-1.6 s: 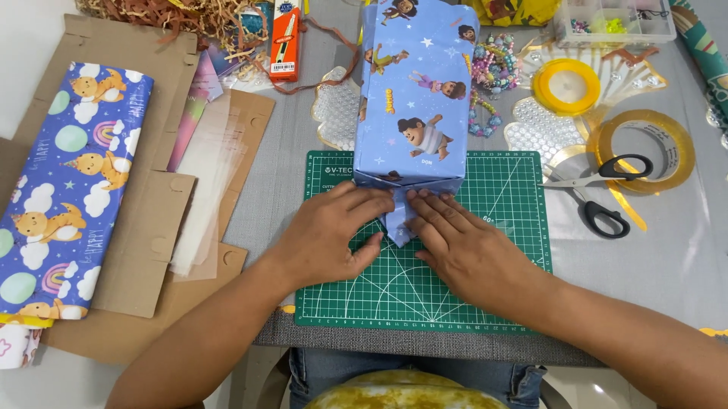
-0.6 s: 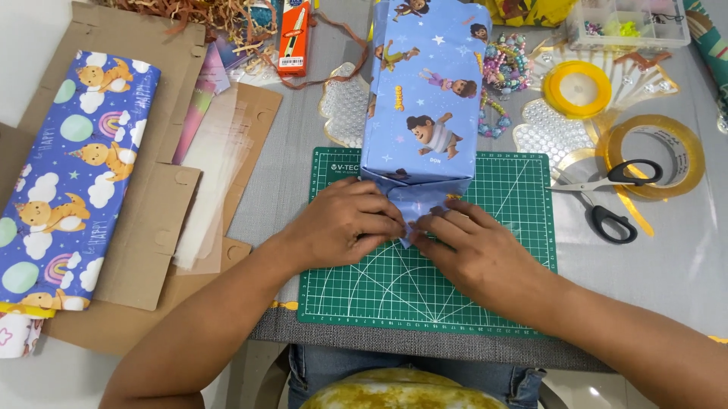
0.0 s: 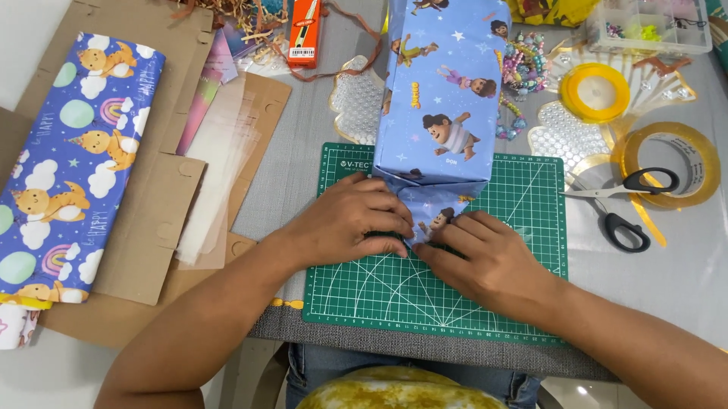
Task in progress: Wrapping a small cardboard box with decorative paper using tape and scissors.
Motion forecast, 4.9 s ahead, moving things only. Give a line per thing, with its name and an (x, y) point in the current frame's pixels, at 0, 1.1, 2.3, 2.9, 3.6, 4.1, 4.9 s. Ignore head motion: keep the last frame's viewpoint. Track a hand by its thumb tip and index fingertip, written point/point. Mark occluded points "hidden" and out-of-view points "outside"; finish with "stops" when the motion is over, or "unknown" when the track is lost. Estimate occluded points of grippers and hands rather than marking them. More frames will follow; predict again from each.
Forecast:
left hand: (408, 255)/(408, 236) (420, 250)/(410, 248) (421, 249)/(406, 250) (418, 245)/(405, 241) (412, 241)/(413, 230) (425, 242)/(419, 236) (419, 235)/(412, 234)

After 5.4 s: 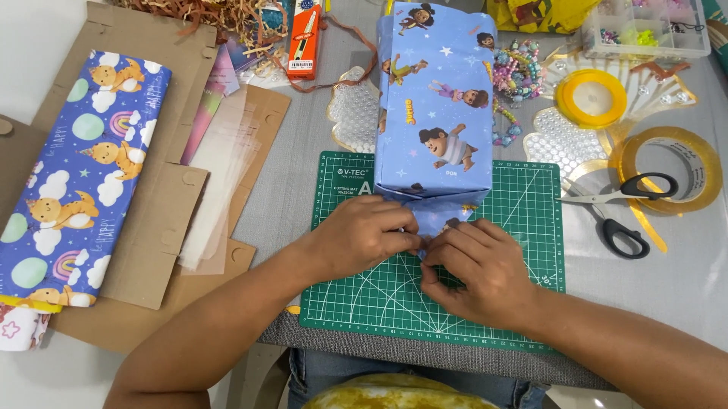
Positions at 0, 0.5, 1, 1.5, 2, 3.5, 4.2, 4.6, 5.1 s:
left hand: (417, 241)/(409, 245) (416, 249)/(409, 252) (415, 250)/(421, 249) (420, 242)/(415, 245) (416, 238)/(412, 244) (422, 284)/(436, 224) (421, 259)/(425, 236) (424, 263)/(422, 248) (413, 238)/(422, 217)
right hand: (426, 257)/(426, 264) (425, 260)/(426, 270) (420, 265)/(428, 265) (418, 258)/(433, 253) (418, 262)/(425, 258) (455, 232)/(450, 228) (453, 235)/(442, 221) (439, 233)/(432, 230) (442, 226)/(440, 226)

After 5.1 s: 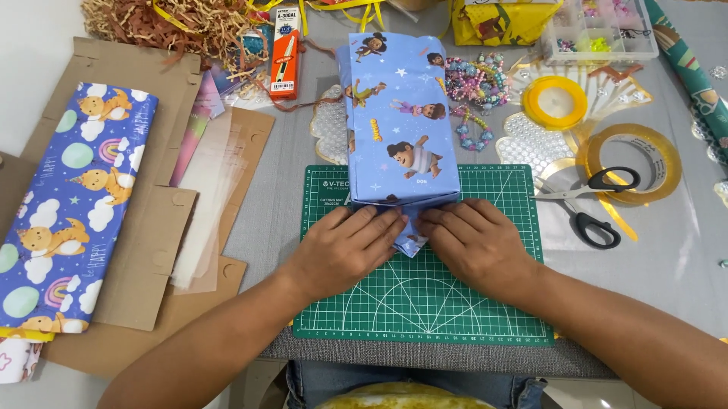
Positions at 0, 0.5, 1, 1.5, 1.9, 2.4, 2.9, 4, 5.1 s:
box wrapped in blue cartoon paper: (400, 125) (401, 136) (406, 142) (408, 140) (405, 143) (403, 141) (403, 141) (373, 126) (371, 126)
black-handled scissors: (585, 201) (585, 201) (585, 201) (585, 201) (585, 201) (585, 201) (585, 201) (596, 199) (509, 290)
roll of clear yellowish tape: (631, 164) (631, 164) (631, 164) (631, 164) (631, 164) (631, 164) (631, 164) (646, 167) (531, 253)
left hand: (398, 243)/(405, 222) (399, 231)/(397, 224) (407, 239)/(388, 232) (410, 238)/(387, 237) (402, 233)/(402, 230) (399, 229)/(404, 233) (405, 235)/(401, 233) (385, 213)/(384, 213) (393, 209)/(391, 221)
right hand: (423, 229)/(422, 230) (426, 233)/(421, 231) (427, 225)/(430, 228) (420, 228)/(421, 224) (412, 231)/(417, 227) (415, 222)/(416, 224) (407, 232)/(414, 225) (593, 224)/(606, 187) (532, 293)/(535, 276)

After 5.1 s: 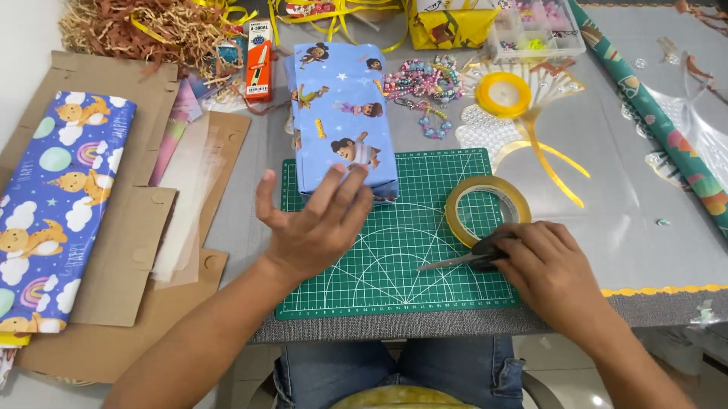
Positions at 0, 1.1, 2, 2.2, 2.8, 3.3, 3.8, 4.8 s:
black-handled scissors: (475, 257) (476, 253) (511, 232) (509, 241) (474, 235) (470, 234) (474, 234) (473, 274)
left hand: (364, 186)/(363, 197) (432, 222)/(429, 219) (438, 224)/(433, 221) (438, 227)/(436, 217) (432, 216)/(428, 219) (431, 219)/(428, 220) (424, 213)/(426, 212) (418, 225)/(483, 210)
right hand: (497, 259)/(497, 242) (494, 259)/(497, 246) (512, 244)/(535, 226) (524, 266)/(552, 230) (498, 256)/(516, 234) (490, 254)/(508, 230) (505, 231)/(517, 245) (495, 253)/(475, 274)

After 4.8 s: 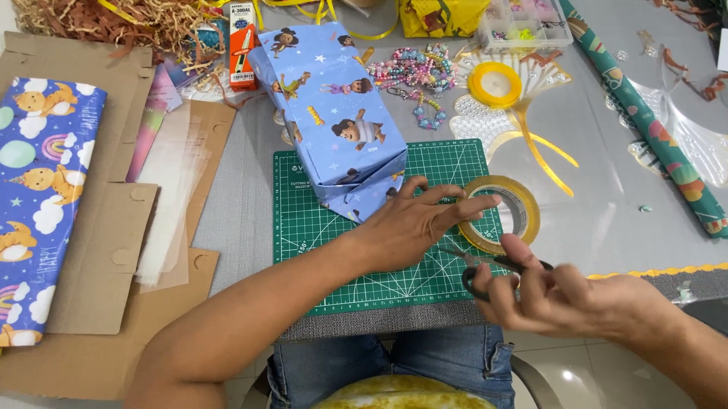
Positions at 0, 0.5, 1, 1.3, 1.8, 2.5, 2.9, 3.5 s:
black-handled scissors: (489, 267) (501, 258) (542, 139) (552, 125) (523, 211) (526, 194) stops
roll of clear yellowish tape: (498, 214) (499, 214) (556, 136) stops
small piece of clear tape: hidden hidden (416, 148) (390, 138) (404, 167) (404, 167) (431, 180) (392, 219)
left hand: (423, 218)/(493, 202) (418, 220)/(492, 184) (411, 202)/(417, 153) (388, 172)/(385, 142) (395, 181)/(400, 169) (386, 184)/(399, 166) (389, 203)/(354, 80) (360, 204)/(370, 106)
right hand: (506, 245)/(489, 266) (516, 274)/(520, 244) (535, 167)/(559, 130) (542, 152)/(564, 138) (550, 219)/(544, 208) (410, 166)/(417, 157) (431, 175)/(443, 176) (403, 240)/(400, 239)

